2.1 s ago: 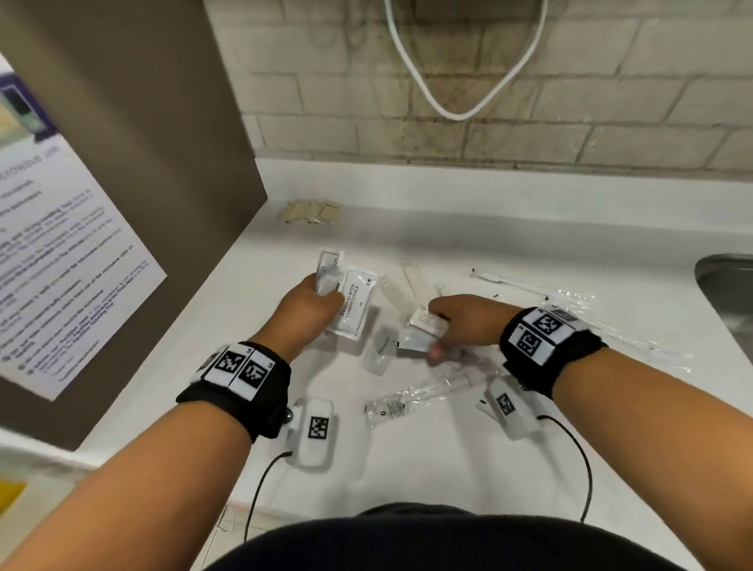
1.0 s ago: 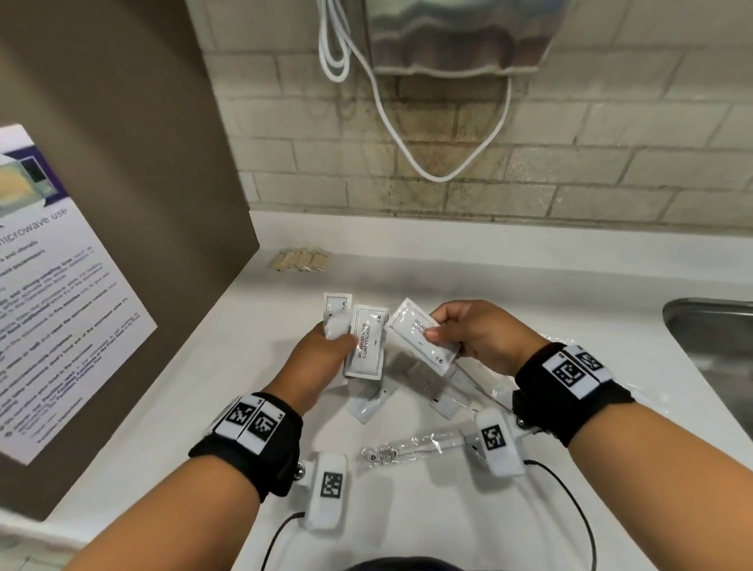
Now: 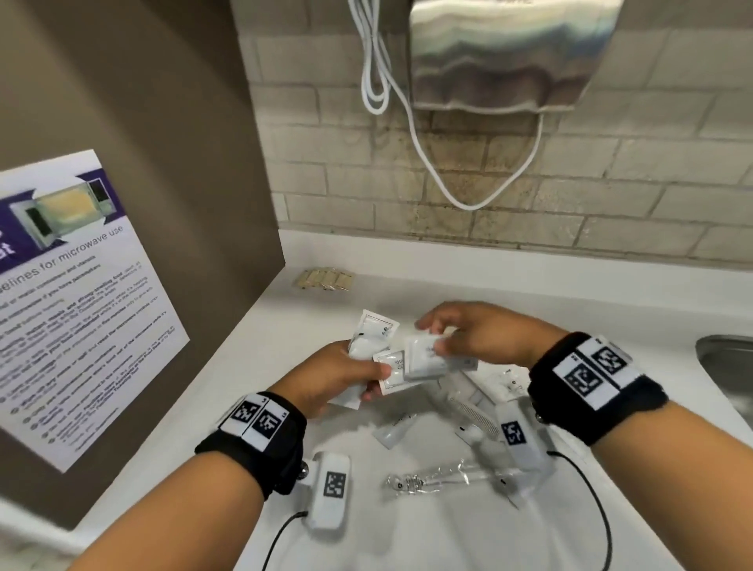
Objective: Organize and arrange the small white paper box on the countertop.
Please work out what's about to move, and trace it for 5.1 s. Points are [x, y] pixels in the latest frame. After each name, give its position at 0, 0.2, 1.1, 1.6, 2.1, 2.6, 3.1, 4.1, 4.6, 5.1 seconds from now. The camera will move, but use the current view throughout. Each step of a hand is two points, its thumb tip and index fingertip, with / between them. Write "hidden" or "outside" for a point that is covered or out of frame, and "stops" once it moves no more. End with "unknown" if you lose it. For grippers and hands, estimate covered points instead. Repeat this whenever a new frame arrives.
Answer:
stack of wide white sachets with printed borders: [398, 361] [388, 359] [386, 342] [368, 330] [385, 344] [395, 329] [377, 331] [398, 322] [403, 325] [382, 350]
left hand: [388, 371]/[390, 370] [394, 353]/[400, 354] [355, 314]/[376, 321] [372, 330]/[370, 311] [370, 321]/[380, 318] [370, 312]/[386, 321] [377, 336]/[377, 319] [333, 293]/[398, 316] [339, 278]/[393, 321] [396, 334]/[410, 330]
right hand: [433, 346]/[434, 344] [422, 355]/[410, 343] [411, 339]/[410, 338] [445, 336]/[445, 334] [409, 356]/[408, 337] [407, 332]/[408, 321] [430, 352]/[418, 344] [401, 312]/[392, 297] [396, 322]/[391, 308] [379, 400]/[363, 282]

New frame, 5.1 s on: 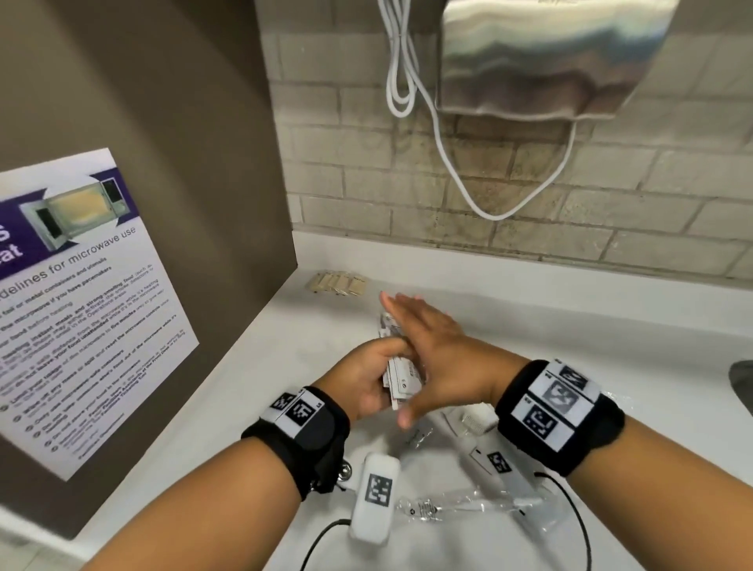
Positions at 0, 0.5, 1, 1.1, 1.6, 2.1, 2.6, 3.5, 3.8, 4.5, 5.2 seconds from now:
stack of wide white sachets with printed borders: [399, 367] [402, 377] [384, 328] [378, 324] [313, 382] [312, 397] [382, 303] [396, 308] [398, 297] [400, 282] [401, 285]
left hand: [413, 349]/[428, 346] [422, 372]/[435, 359] [405, 330]/[397, 303] [394, 323]/[384, 296] [315, 396]/[308, 354] [305, 410]/[302, 381] [374, 304]/[370, 287] [377, 320]/[391, 289] [385, 301]/[392, 288] [390, 288]/[396, 273] [388, 294]/[382, 274]
right hand: [396, 423]/[382, 295] [399, 426]/[364, 311] [399, 323]/[413, 281] [392, 329]/[385, 319] [333, 393]/[327, 380] [330, 403]/[327, 387] [392, 304]/[393, 302] [401, 325]/[403, 295] [406, 306]/[406, 291] [407, 293]/[407, 278] [421, 281]/[426, 278]

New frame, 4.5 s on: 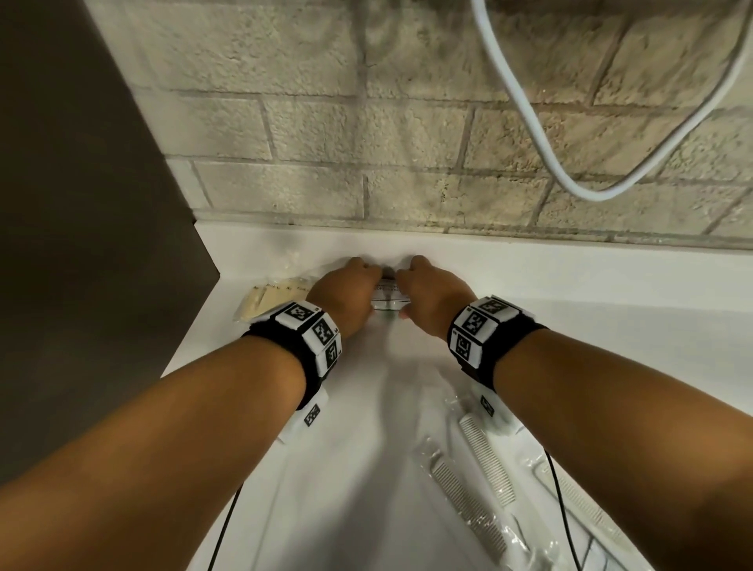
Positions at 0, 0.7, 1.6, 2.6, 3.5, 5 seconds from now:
left hand: [374, 304]/[380, 275] [377, 331]/[361, 293] outside [694, 563]/[669, 565] [598, 567]/[575, 470] outside
right hand: [402, 310]/[398, 283] [428, 299]/[433, 287] outside outside outside outside

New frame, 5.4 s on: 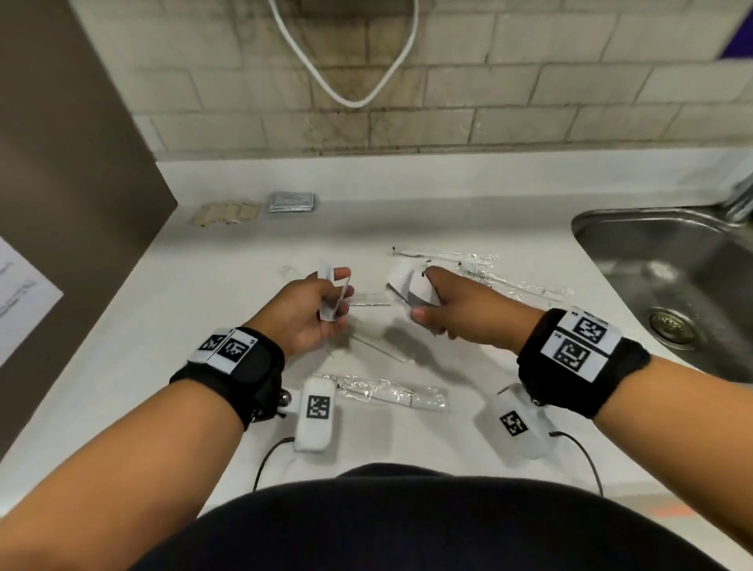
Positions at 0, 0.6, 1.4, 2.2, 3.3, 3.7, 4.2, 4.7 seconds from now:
stack of narrow white toothpaste sachets: [371, 291] [329, 246] [321, 239] [314, 236] [332, 264] [335, 262] [323, 258] [279, 246]
left hand: [336, 294]/[349, 275] [341, 254]/[350, 253] [325, 232]/[337, 230] [337, 252]/[335, 228] [334, 269]/[336, 252] [318, 266]/[312, 263] [304, 257]/[307, 245] [280, 223]/[306, 249]
right hand: [409, 315]/[420, 306] [322, 281]/[332, 252] [393, 234]/[381, 226] [329, 232]/[326, 221] [342, 258]/[343, 248] [348, 257]/[344, 237] [338, 249]/[338, 242] [343, 237]/[341, 240]

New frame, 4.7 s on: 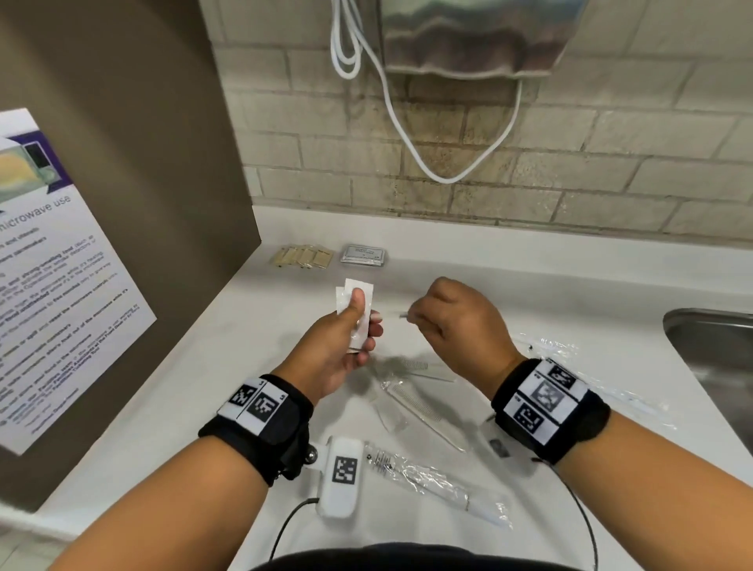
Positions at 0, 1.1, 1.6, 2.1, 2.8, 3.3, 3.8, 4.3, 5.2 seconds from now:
stack of narrow white toothpaste sachets: [356, 312] [396, 310] [403, 317] [428, 304] [401, 302] [385, 336] [389, 337] stops
left hand: [362, 290]/[381, 317] [401, 328]/[404, 310] [390, 318]/[402, 318] [370, 295]/[395, 321] [377, 277]/[406, 304] [401, 314]/[414, 314] [407, 334]/[416, 335] [408, 340]/[419, 338] [409, 332]/[417, 328]
right hand: [420, 312]/[418, 315] [404, 296]/[412, 282] [420, 298]/[414, 300] [424, 287]/[417, 288] [399, 285]/[396, 290] [377, 382]/[364, 257] [383, 378]/[363, 266] [383, 374]/[362, 271] [380, 379]/[359, 310]

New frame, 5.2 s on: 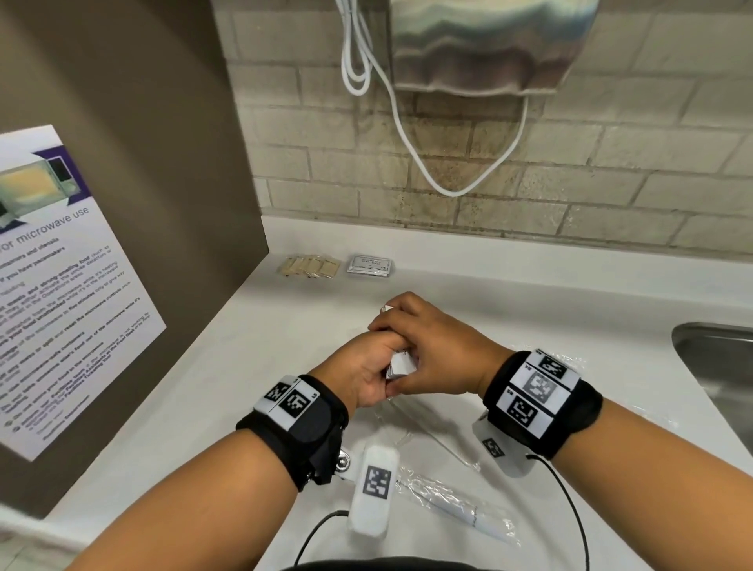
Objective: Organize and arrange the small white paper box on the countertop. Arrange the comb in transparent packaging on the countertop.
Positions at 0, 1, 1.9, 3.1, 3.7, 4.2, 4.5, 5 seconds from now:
stack of narrow white toothpaste sachets: [398, 353] [387, 328] [421, 311] [417, 302] [422, 271] stops
left hand: [416, 343]/[424, 340] [393, 312]/[395, 314] [415, 310]/[408, 294] [404, 299]/[404, 299] [411, 267]/[421, 261] [413, 267]/[411, 259] [396, 290]/[396, 292] [377, 383]/[373, 384]
right hand: [386, 391]/[367, 321] [400, 336]/[405, 330] [428, 307]/[433, 311] [429, 302]/[428, 298] [429, 270]/[421, 261] [436, 278]/[437, 258] [449, 295]/[449, 296] [416, 421]/[440, 412]

